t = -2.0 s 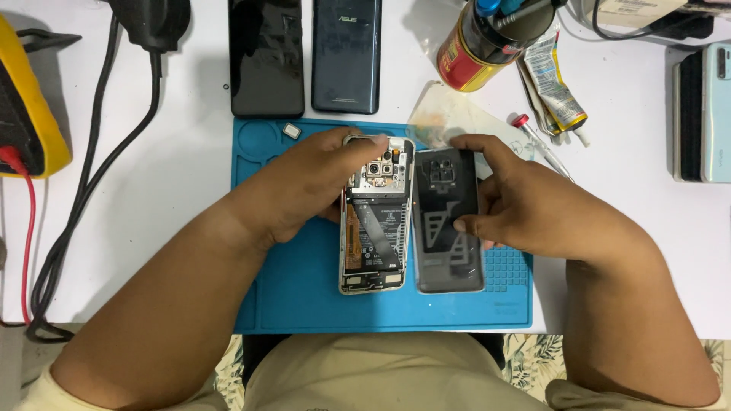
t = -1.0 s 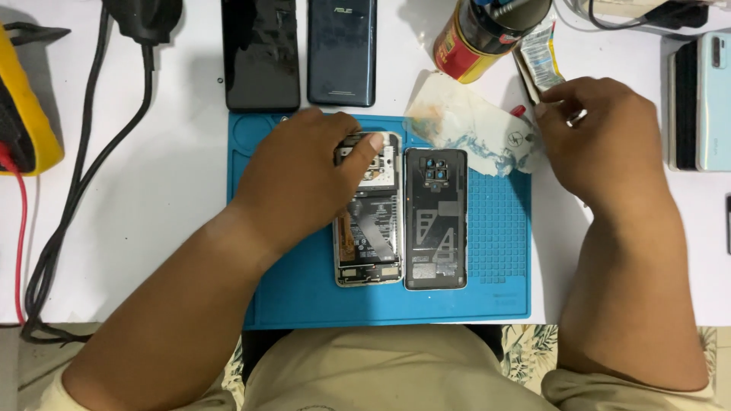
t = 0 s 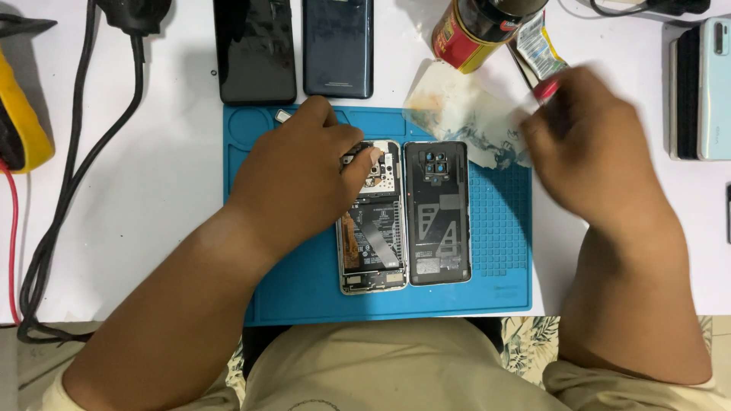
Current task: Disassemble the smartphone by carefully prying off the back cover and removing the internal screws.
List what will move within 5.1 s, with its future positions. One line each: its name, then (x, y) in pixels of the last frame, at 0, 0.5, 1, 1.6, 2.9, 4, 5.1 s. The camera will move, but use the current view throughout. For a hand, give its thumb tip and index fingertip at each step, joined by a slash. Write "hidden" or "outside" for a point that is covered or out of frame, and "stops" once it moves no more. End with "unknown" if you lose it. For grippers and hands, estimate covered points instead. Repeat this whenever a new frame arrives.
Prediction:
red-capped precision screwdriver: (553, 103) (470, 167) (535, 115) (661, 89) (451, 112) (433, 114) (419, 120)
stained white tissue: (467, 115) (467, 115) (460, 108) (580, 54) (583, 104) stops
left hand: (371, 154)/(357, 151) (369, 156)/(359, 158) (365, 155)/(361, 153) (374, 157)/(369, 146) (347, 145)/(343, 174) (348, 148)/(359, 154) (350, 147)/(359, 151)
right hand: (532, 120)/(542, 107) (426, 209)/(469, 163) (485, 134)/(512, 99) (610, 90)/(637, 94) (434, 133)/(487, 32) (420, 141)/(426, 89) (412, 147)/(400, 108)

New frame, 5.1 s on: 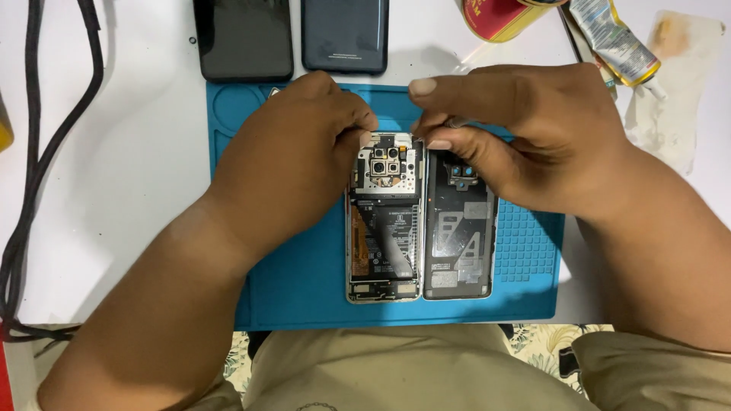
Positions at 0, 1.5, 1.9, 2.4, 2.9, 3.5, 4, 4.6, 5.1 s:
red-capped precision screwdriver: (456, 122) (456, 129) (457, 124) (458, 119) (452, 126) (455, 124) (466, 119) (463, 106) (460, 97)
right hand: (436, 144)/(424, 94) (447, 140)/(433, 101) (433, 143)/(420, 113) (457, 128)/(431, 77) (454, 135)/(434, 89) (449, 139)/(438, 106) (461, 127)/(440, 81) (435, 149)/(420, 122) (486, 117)/(432, 85)

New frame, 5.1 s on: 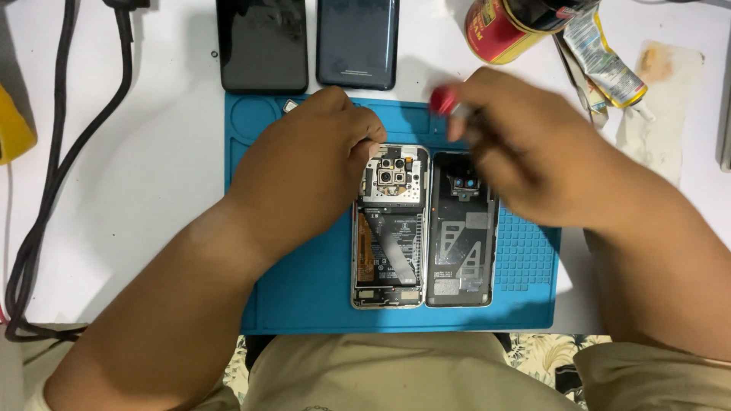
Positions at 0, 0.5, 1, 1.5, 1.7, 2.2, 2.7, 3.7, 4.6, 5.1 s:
red-capped precision screwdriver: (466, 113) (426, 161) (451, 140) (489, 148) (478, 161) (551, 49) (517, 94) hidden (461, 155) (458, 161)
right hand: (489, 132)/(441, 101) (430, 151)/(423, 141) (447, 148)/(459, 132) (476, 170)/(470, 165) (461, 180)/(445, 174) (532, 55)/(504, 83) (486, 110)/(490, 63) (430, 176)/(448, 144) (444, 182)/(442, 126) (439, 186)/(439, 135)

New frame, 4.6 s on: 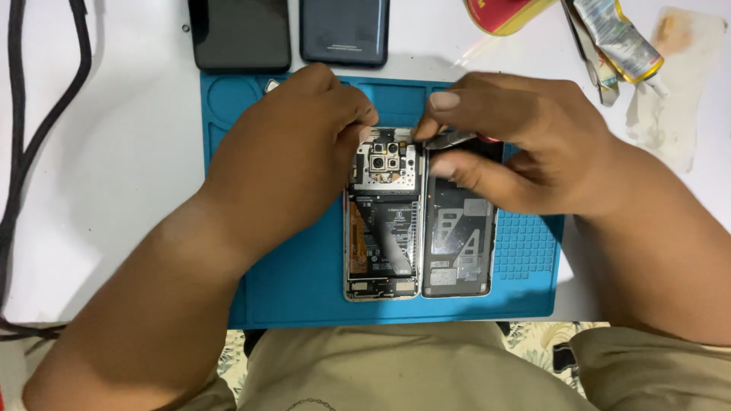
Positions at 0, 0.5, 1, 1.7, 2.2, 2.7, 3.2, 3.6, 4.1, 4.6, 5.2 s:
red-capped precision screwdriver: (458, 138) (454, 144) (437, 142) (450, 141) (450, 143) (451, 138) (489, 95) (446, 137) (429, 145) (485, 85) (490, 85)
right hand: (440, 167)/(436, 105) (435, 172)/(433, 116) (435, 162)/(444, 124) (451, 157)/(444, 110) (443, 174)/(446, 111) (455, 152)/(447, 109) (474, 118)/outside (435, 156)/(441, 140) (434, 161)/(446, 149) (468, 94)/(468, 117) (469, 99)/(466, 91)

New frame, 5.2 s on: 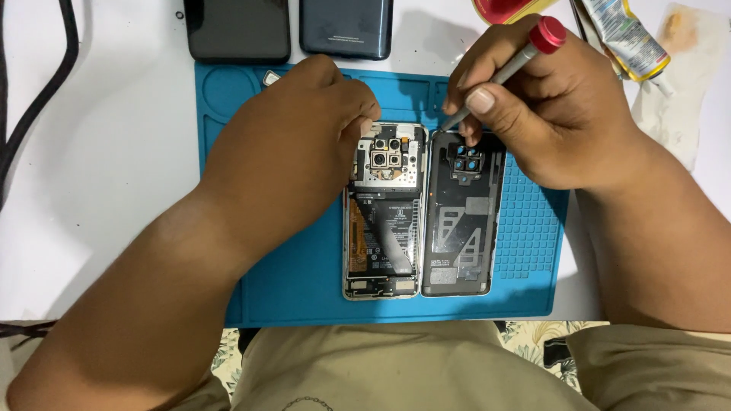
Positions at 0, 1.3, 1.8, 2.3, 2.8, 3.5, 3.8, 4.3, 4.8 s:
red-capped precision screwdriver: (497, 80) (482, 121) (484, 110) (494, 101) (455, 143) (453, 147) (455, 148) (450, 156) (420, 177)
left hand: (351, 121)/(362, 132) (352, 117)/(363, 129) (350, 118)/(362, 132) (347, 120)/(361, 136) (345, 117)/(361, 130) (350, 125)/(363, 128) (344, 121)/(365, 111) (333, 138)/(356, 131) (333, 130)/(358, 127)
right hand: (475, 94)/(471, 85) (460, 145)/outside (482, 129)/(478, 27) (478, 122)/outside (453, 165)/(460, 79) (447, 168)/(454, 89) (448, 171)/(456, 88) (436, 176)/(445, 108) (413, 178)/(418, 161)

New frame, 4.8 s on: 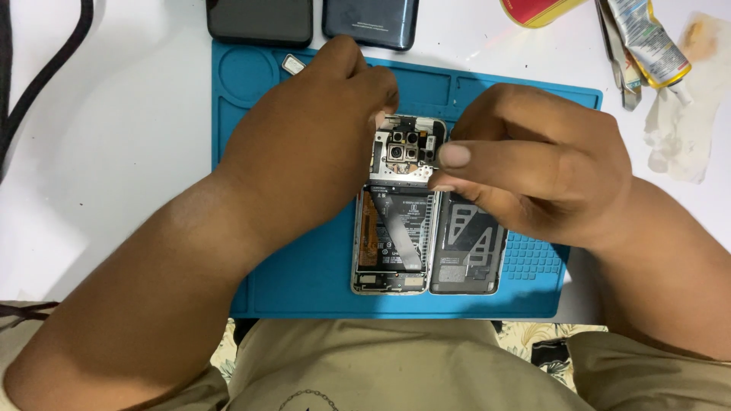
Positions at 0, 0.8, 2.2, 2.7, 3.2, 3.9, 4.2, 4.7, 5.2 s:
red-capped precision screwdriver: (448, 171) (478, 174) hidden (483, 146) (455, 160) (416, 163) (409, 163) (462, 147) (495, 149)
left hand: (353, 119)/(378, 118) (368, 111)/(382, 119) (371, 115)/(380, 124) (365, 112)/(381, 121) (361, 112)/(372, 128) (365, 113)/(377, 122) (358, 116)/(376, 123) (361, 115)/(378, 125) (371, 110)/(379, 122)
right hand: (438, 173)/(450, 154) (457, 183)/(440, 133) (459, 171)/(452, 155) (477, 151)/(465, 148) (452, 171)/(431, 153) (424, 170)/(442, 161) (432, 162)/(441, 159) (489, 177)/(490, 181) (488, 171)/(474, 157)

